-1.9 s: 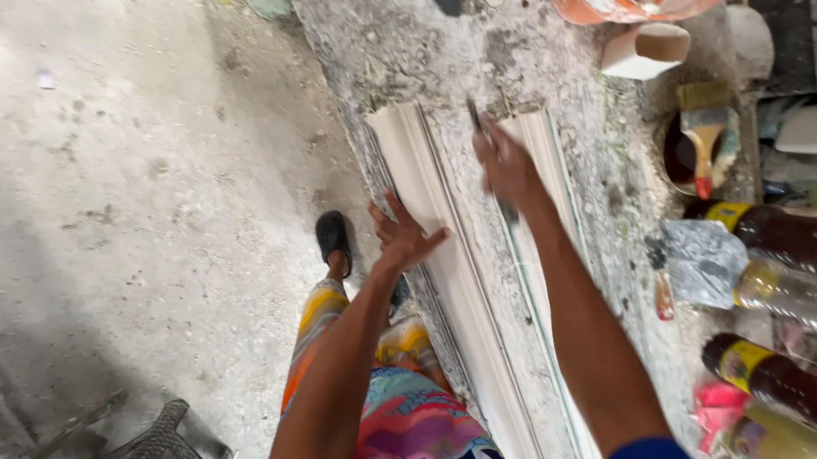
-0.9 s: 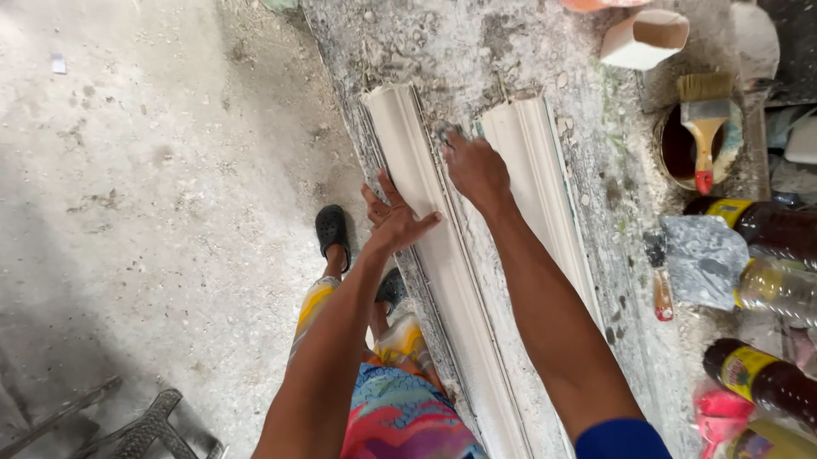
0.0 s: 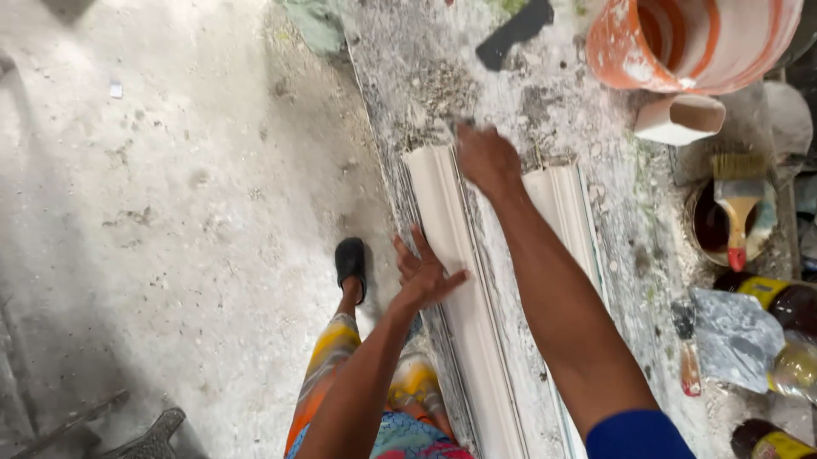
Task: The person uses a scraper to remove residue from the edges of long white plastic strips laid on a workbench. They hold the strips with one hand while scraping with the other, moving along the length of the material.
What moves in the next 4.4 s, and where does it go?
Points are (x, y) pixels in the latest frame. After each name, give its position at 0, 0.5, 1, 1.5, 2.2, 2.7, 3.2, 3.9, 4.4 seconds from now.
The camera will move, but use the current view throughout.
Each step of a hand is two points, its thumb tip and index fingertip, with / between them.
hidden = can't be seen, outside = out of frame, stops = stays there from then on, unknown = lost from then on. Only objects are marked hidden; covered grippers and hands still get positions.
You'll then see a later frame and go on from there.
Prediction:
yellow-handled metal scraper: (462, 126) (472, 149) (492, 229) (484, 229) (522, 365) (557, 445) (516, 243) (507, 223) (522, 279)
left hand: (461, 256)/(402, 213) (466, 274)/(408, 232) (467, 275)/(407, 233) (464, 278)/(409, 232) (462, 278)/(412, 225) (295, 289)/(272, 254) (411, 195)/(412, 162) (443, 244)/(472, 190) (436, 245)/(469, 187)
right hand: (465, 140)/(461, 129) (467, 164)/(464, 144) (484, 246)/(492, 220) (475, 245)/(485, 221) (516, 386)/(521, 357) outside/(548, 451) (510, 251)/(510, 260) (504, 229)/(507, 232) (519, 289)/(520, 290)

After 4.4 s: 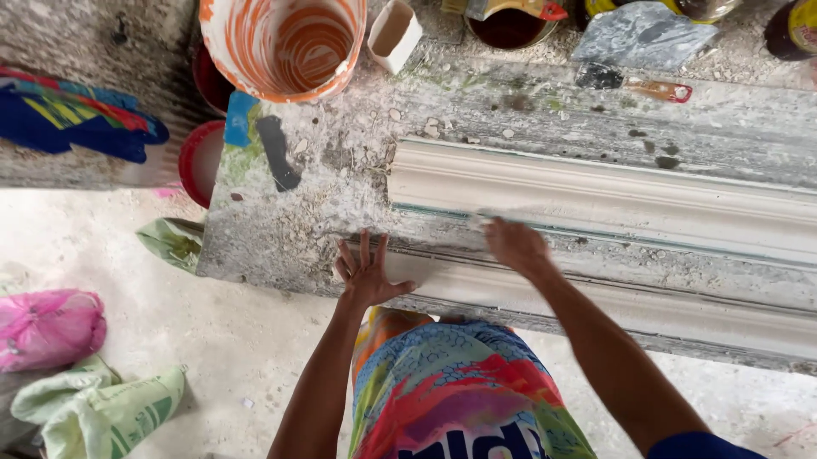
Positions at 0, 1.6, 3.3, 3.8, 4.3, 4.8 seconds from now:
yellow-handled metal scraper: (483, 221) (386, 272) (405, 286) (431, 309) (461, 340) (486, 375)
dark gray flat profile plate: (277, 153) (275, 146) hidden (370, 173) (433, 81) (431, 48)
blue flat plastic plate: (240, 119) (240, 119) hidden hidden (432, 108) (436, 53)
left hand: (414, 287)/(384, 233) (323, 168)/(294, 154) unknown
right hand: (487, 231)/(494, 223) (379, 284)/(387, 294) (396, 296)/(401, 303) (419, 317)/(424, 321) (451, 346)/(459, 354) (475, 374)/(480, 385)

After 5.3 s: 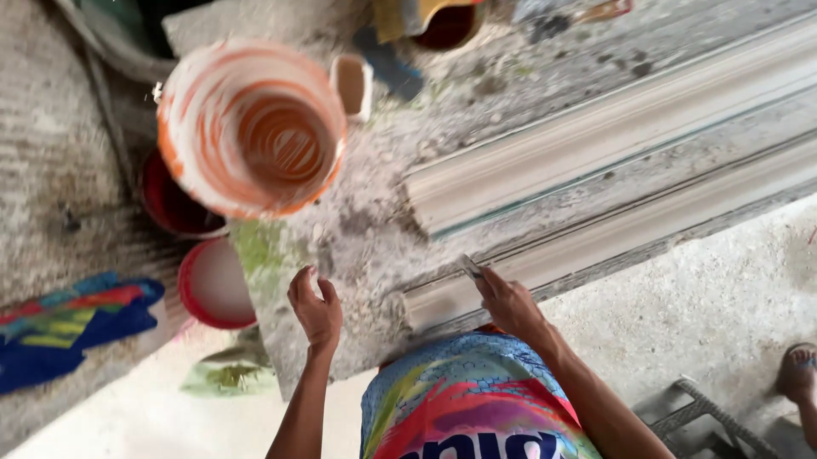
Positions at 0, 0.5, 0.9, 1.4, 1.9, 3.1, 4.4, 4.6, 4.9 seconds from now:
yellow-handled metal scraper: (472, 269) (421, 319) (456, 353) (386, 338) (271, 359) (266, 365) (333, 380) (324, 375) (304, 365)
red-tipped wooden-handled scraper: (581, 17) (581, 17) (581, 17) (581, 17) (581, 17) (581, 17) (549, 31) (524, 111) (384, 344)
left hand: (322, 282)/(313, 267) (357, 338)/(346, 320) (397, 346)/(395, 336) (350, 344)/(345, 335) (267, 418)/(258, 417) (267, 402)/(274, 396) (346, 391)/(344, 384) (328, 385)/(331, 374) (307, 382)/(316, 371)
right hand: (482, 290)/(482, 280) (433, 342)/(428, 322) (467, 367)/(466, 348) (405, 357)/(393, 342) (293, 369)/(278, 361) (301, 379)/(281, 358) (562, 46)/(568, 32) (537, 131)/(540, 110) (409, 355)/(396, 331)

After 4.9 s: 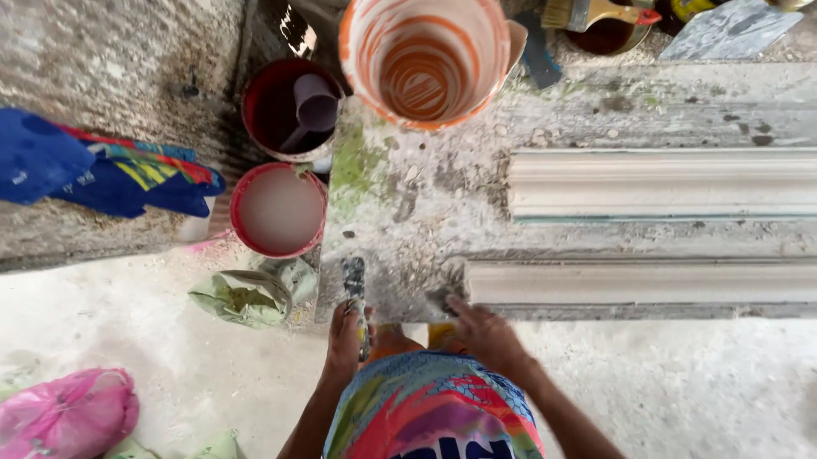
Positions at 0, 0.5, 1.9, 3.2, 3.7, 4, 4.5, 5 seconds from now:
yellow-handled metal scraper: (356, 296) (354, 286) (359, 306) (407, 325) (413, 307) (406, 310) (397, 307) (401, 319)
red-tipped wooden-handled scraper: (447, 302) (411, 283) (345, 258) (338, 315) (339, 351) (346, 348) (350, 318) (342, 314)
left hand: (355, 313)/(364, 307) (351, 307)/(358, 297) (354, 325)/(361, 313) (401, 321)/(414, 324) (408, 319)/(420, 322) (400, 316)/(412, 323) stops
right hand: (464, 323)/(458, 296) (424, 287)/(432, 266) (384, 235)/(385, 214) (388, 314)/(392, 292) (387, 333)/(393, 309) (390, 322)/(393, 302) (392, 315)/(399, 295) (387, 319)/(388, 291)

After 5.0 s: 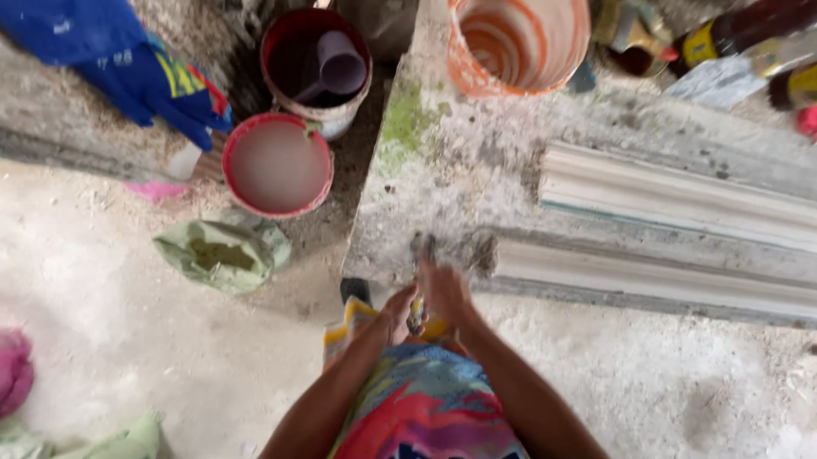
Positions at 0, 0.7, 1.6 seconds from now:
yellow-handled metal scraper: (419, 287) (422, 284) (436, 285)
red-tipped wooden-handled scraper: (425, 250) (439, 241) (445, 247)
left hand: (415, 281)/(425, 295) (415, 288)/(431, 299) (444, 290)/(446, 306)
right hand: (420, 280)/(422, 253) (434, 249)/(437, 235) (444, 261)/(446, 246)

